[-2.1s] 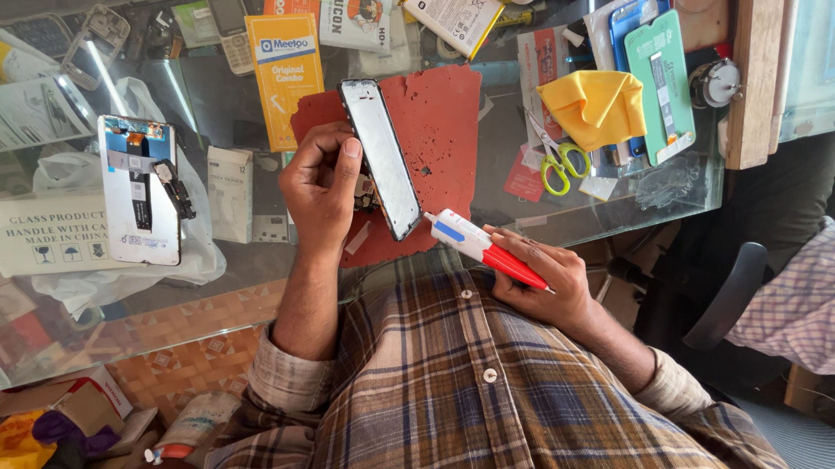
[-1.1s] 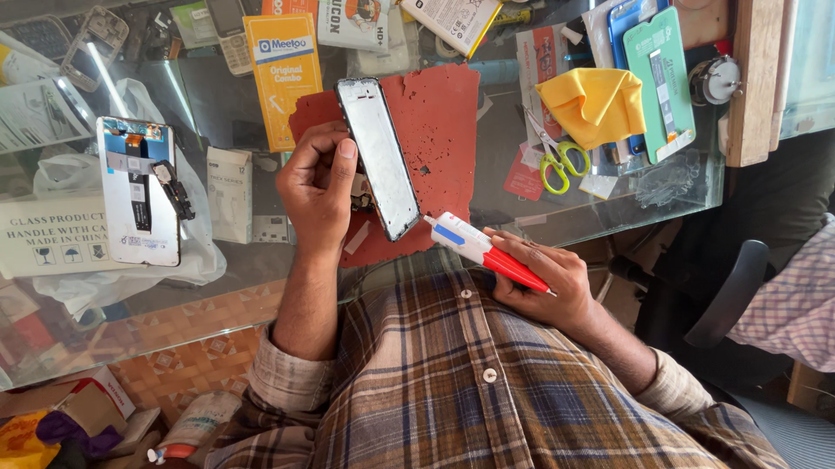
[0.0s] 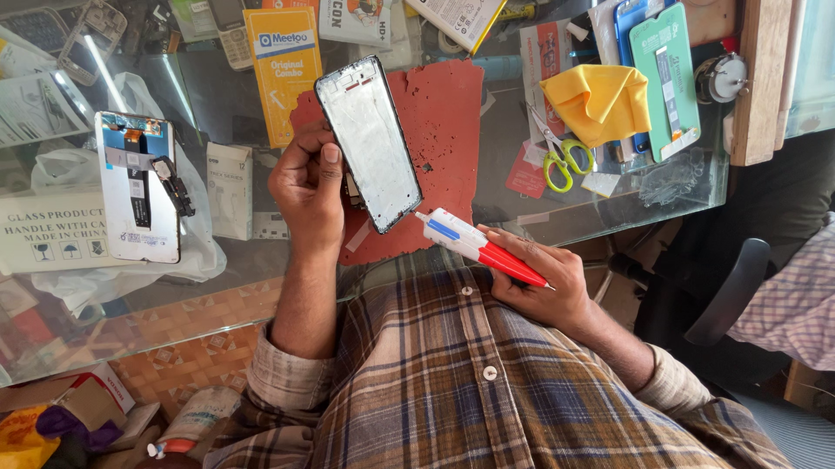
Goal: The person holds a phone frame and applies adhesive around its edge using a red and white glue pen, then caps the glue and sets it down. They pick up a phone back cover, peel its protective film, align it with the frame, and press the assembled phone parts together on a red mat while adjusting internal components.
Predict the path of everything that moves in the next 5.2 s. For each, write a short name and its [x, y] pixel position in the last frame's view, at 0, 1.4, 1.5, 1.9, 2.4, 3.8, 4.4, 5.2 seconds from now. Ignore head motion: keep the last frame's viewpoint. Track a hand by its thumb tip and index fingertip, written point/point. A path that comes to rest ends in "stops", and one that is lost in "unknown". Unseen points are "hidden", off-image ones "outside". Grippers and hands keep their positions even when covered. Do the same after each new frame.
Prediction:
phone frame with silver inner plate: [369, 143] [369, 143] [369, 143] [369, 143] [368, 143] [394, 139] [394, 137] [392, 157]
red and white glue tube: [483, 248] [483, 246] [483, 244] [486, 242] [487, 241] [498, 85] [398, 24] [454, 65]
left hand: [335, 132]/[339, 123] [336, 133]/[337, 123] [336, 133]/[337, 123] [337, 132]/[338, 126] [336, 132]/[337, 126] [307, 163]/[309, 143] [444, 206]/[332, 172] [402, 224]/[330, 153]
right hand: [497, 266]/[494, 229] [497, 261]/[496, 225] [496, 260]/[496, 225] [498, 258]/[498, 224] [499, 257]/[500, 224] [515, 102]/[508, 59] [388, 8]/outside [454, 73]/[453, 39]

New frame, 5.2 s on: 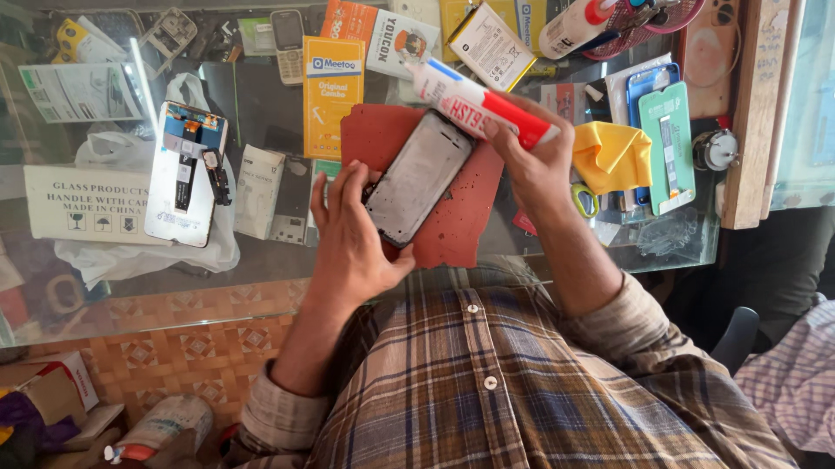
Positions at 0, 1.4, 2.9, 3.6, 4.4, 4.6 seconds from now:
phone frame with silver inner plate: [416, 179] [423, 196] stops
red and white glue tube: [483, 107] [461, 248] [470, 236] [462, 222] [512, 221] [520, 221]
left hand: [414, 244]/[361, 167] [336, 225]/[338, 193] [337, 218]/[348, 191] stops
right hand: [482, 113]/[484, 84] [482, 266]/[471, 230] [490, 260]/[484, 220] [477, 242]/[474, 205] [519, 240]/[527, 208] [526, 238]/[535, 208]

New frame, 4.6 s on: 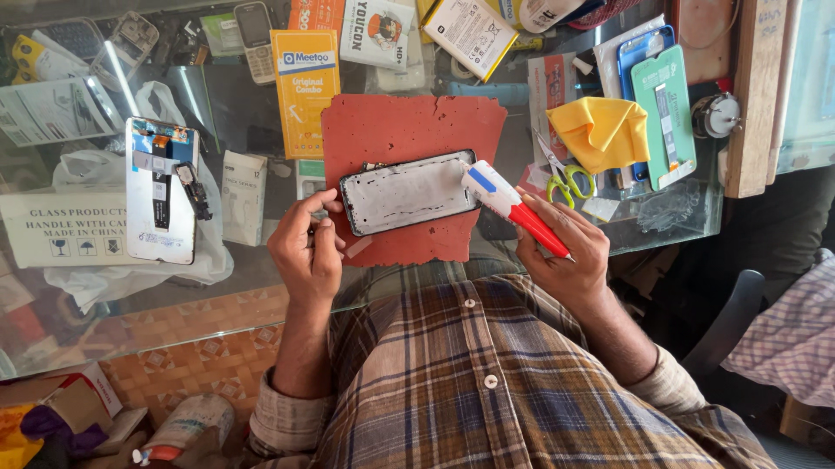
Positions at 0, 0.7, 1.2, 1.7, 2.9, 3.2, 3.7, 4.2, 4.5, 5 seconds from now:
red and white glue tube: [514, 207] [519, 202] [508, 217] [343, 251] [429, 259] [428, 261] [427, 259] [424, 251] [428, 249] [422, 271]
small white glue cap: [582, 65] [582, 65] [582, 65] [582, 65] [495, 248] [491, 252] [487, 255] [477, 245] [468, 248] [425, 281]
left hand: [324, 219]/[332, 192] [323, 218]/[331, 191] [384, 275]/[398, 213] [377, 250]/[369, 237] [448, 255]/[426, 248] [450, 256]/[426, 247] [456, 253]/[425, 247] [441, 246]/[416, 245] [445, 249]/[415, 245] [425, 278]/[404, 266]
right hand: [521, 224]/[528, 193] [528, 223]/[536, 188] [508, 238]/[533, 202] [559, 171]/[559, 157] [499, 251]/[506, 237] [496, 254]/[499, 239] [491, 259]/[498, 243] [481, 246]/[476, 226] [461, 251]/[470, 242] [444, 274]/[457, 268]

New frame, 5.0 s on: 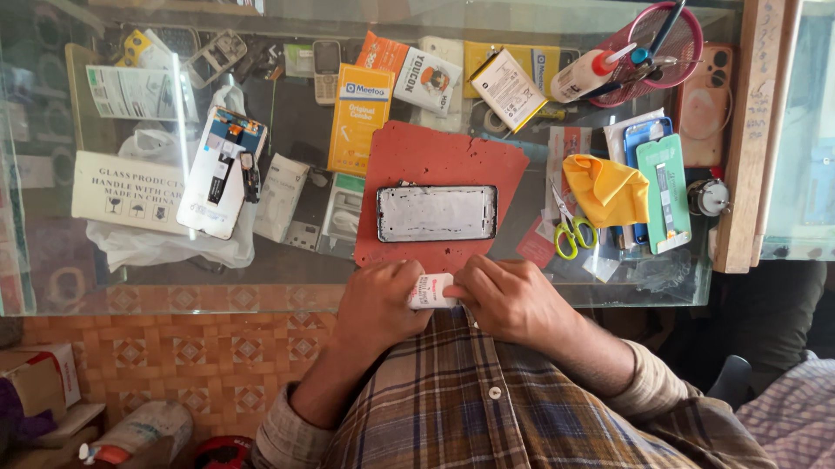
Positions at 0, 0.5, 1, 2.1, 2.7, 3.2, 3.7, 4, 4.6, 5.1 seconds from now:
phone frame with silver inner plate: [437, 212] [437, 212] [437, 212] [437, 212] [437, 212] [442, 213] [461, 210] [463, 212] [467, 211] [445, 219]
red and white glue tube: [429, 290] [404, 322] [349, 358] [304, 198] stops
small white glue cap: [431, 299] [397, 320] [374, 335] [324, 155] stops
replacement phone screen with green backing: [664, 193] [664, 193] [664, 193] [664, 193] [663, 180] [706, 211] [681, 212] [628, 191] [647, 167] [586, 177]
left hand: [429, 300]/[413, 283] [410, 328]/[391, 317] [357, 380]/[347, 360] [315, 354]/[322, 340] [349, 231]/[348, 201] [363, 210]/[384, 200] [423, 279]/[407, 196] [439, 257]/[416, 190] [456, 263]/[428, 171] [413, 273]/[388, 172]
right hand: [451, 293]/[464, 288] [424, 320]/[438, 312] [401, 379]/[397, 328] [641, 229]/[700, 188] [634, 220]/[697, 173] [666, 237]/[733, 209] [738, 250]/[671, 205] [664, 209]/[599, 169] [655, 225]/[614, 170] [569, 276]/[591, 171]

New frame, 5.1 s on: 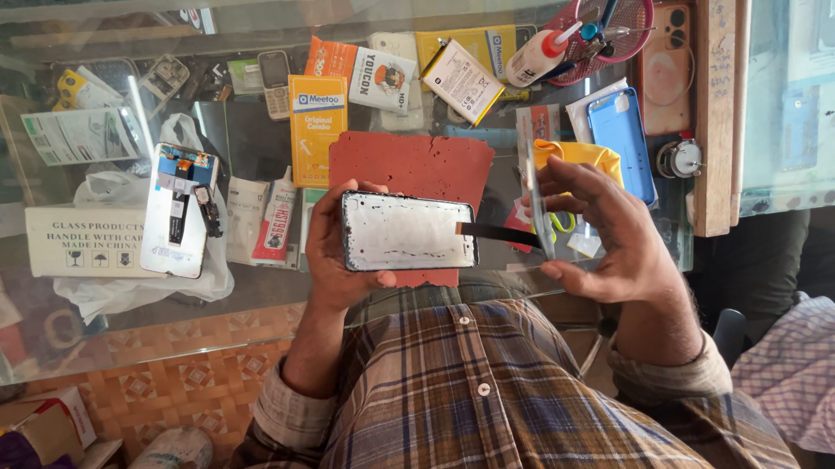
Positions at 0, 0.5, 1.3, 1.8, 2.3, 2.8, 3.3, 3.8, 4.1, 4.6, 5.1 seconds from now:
phone frame with silver inner plate: [408, 233] [403, 241] [411, 234] [429, 229] [430, 219] [428, 216] [429, 215] [427, 224] [434, 228] stops
replacement phone screen with green backing: [534, 186] [525, 226] [496, 217] [466, 195] [503, 147] [506, 137] [523, 138] [495, 188] [483, 190] [468, 197] [466, 195]
left hand: [392, 284]/[352, 184] [385, 300]/[340, 189] [402, 286]/[354, 185] [418, 274]/[371, 179] [423, 255]/[372, 174] [421, 253]/[368, 170] [421, 250]/[368, 170] [416, 265]/[371, 175] [427, 270]/[382, 176] [432, 269]/[388, 174] [431, 265]/[388, 174]
right hand: [547, 268]/[555, 158] [535, 276]/[540, 171] [512, 270]/[508, 168] [489, 243]/[484, 152] [529, 207]/[498, 133] [529, 209]/[499, 133] [545, 180]/[516, 123] [522, 240]/[532, 144] [500, 250]/[515, 140] [488, 256]/[493, 143] [488, 257]/[493, 143]

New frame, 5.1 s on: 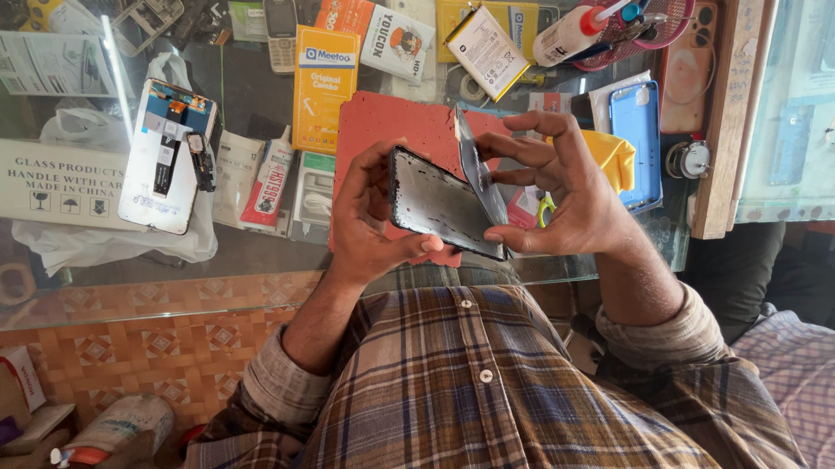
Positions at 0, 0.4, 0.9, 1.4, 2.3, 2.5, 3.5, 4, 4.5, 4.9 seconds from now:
phone frame with silver inner plate: [444, 203] [441, 203] [439, 203] [430, 200] [433, 211] [436, 212] [441, 219] [410, 206] [412, 208] [419, 211]
replacement phone screen with green backing: [479, 173] [478, 177] [476, 180] [472, 189] [461, 201] [457, 203] [455, 213] [415, 199] [416, 201] [423, 205]
left hand: [438, 242]/[400, 142] [435, 241]/[399, 142] [437, 239]/[399, 141] [438, 238]/[401, 141] [452, 246]/[414, 145] [455, 253]/[421, 154] [455, 262]/[425, 157] [343, 181]/[372, 143] [347, 184]/[387, 145] [347, 175]/[396, 149]
right hand: [495, 239]/[514, 121] [493, 241]/[513, 123] [494, 248]/[513, 128] [490, 252]/[504, 134] [484, 259]/[482, 162] [481, 265]/[475, 174] [468, 280]/[445, 196] [479, 274]/[499, 222] [476, 243]/[480, 225] [472, 255]/[485, 211]

